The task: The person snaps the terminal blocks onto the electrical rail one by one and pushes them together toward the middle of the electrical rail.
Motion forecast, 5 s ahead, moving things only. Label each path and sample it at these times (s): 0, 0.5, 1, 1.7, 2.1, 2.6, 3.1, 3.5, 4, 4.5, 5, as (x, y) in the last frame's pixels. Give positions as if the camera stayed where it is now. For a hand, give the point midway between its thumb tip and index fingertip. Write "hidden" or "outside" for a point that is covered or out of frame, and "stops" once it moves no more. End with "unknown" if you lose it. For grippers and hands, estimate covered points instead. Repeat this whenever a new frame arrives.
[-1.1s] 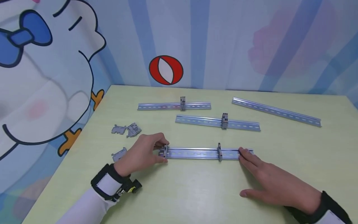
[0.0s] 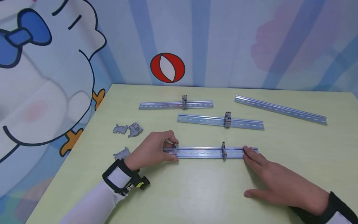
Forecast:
grey terminal block: (176, 149) (198, 149) (221, 149) stops
grey terminal block: (121, 154) (121, 154) (121, 154) (121, 154) (121, 154) (124, 152) (126, 150) (126, 147) (134, 147) (147, 148) (163, 151)
left hand: (178, 150) (199, 147) (219, 147) (214, 147) (168, 139) (127, 147) (131, 148) (133, 143) (141, 144) (153, 146) (167, 149)

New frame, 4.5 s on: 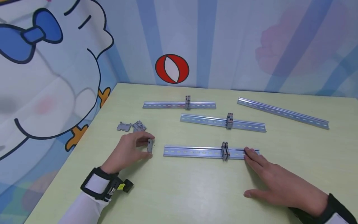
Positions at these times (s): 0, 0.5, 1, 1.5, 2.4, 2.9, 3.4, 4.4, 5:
grey terminal block: (150, 146) (166, 149) (167, 148) (167, 148) (167, 148) (173, 149) (183, 149) (213, 150) (222, 150)
left hand: (155, 145) (169, 147) (170, 148) (170, 148) (169, 143) (174, 144) (183, 144) (211, 144) (220, 145)

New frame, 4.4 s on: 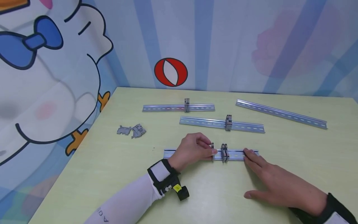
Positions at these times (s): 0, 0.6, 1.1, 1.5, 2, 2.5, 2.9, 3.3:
grey terminal block: (223, 152) (223, 152) (223, 152) (223, 152) (208, 137) (205, 132) (205, 133) hidden
grey terminal block: (213, 152) (221, 152) (221, 152) (220, 151) (207, 137) (203, 132) (203, 133) hidden
grey terminal block: (226, 152) (226, 152) (226, 152) (226, 152) (211, 137) (207, 132) (207, 133) hidden
slotted metal rail: (211, 155) (211, 155) (211, 155) (209, 154) (198, 138) (195, 134) stops
left hand: (211, 146) (220, 146) (216, 147) (186, 150) (175, 135) (174, 130) (206, 113) unknown
right hand: (237, 169) (238, 169) (238, 169) (236, 168) (225, 153) (222, 148) (230, 140) unknown

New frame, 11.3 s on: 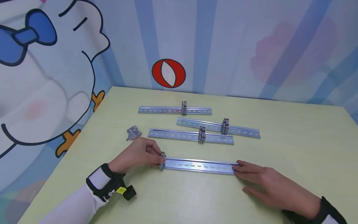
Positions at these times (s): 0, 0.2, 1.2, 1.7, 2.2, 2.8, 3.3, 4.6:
grey terminal block: (163, 161) (169, 161) (200, 164) (215, 165) stops
left hand: (165, 155) (171, 156) (199, 159) (212, 160) (212, 157) (162, 118) (141, 122) (140, 129)

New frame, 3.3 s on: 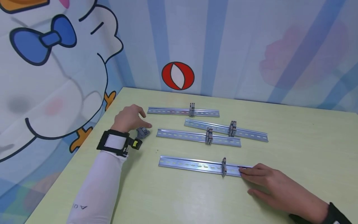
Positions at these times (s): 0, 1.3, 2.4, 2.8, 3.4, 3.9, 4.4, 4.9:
grey terminal block: (143, 132) (144, 129) (164, 162) (164, 159) (165, 160) (164, 156) stops
left hand: (149, 122) (149, 128) (167, 158) (167, 158) (168, 158) (167, 155) (168, 154) (168, 150)

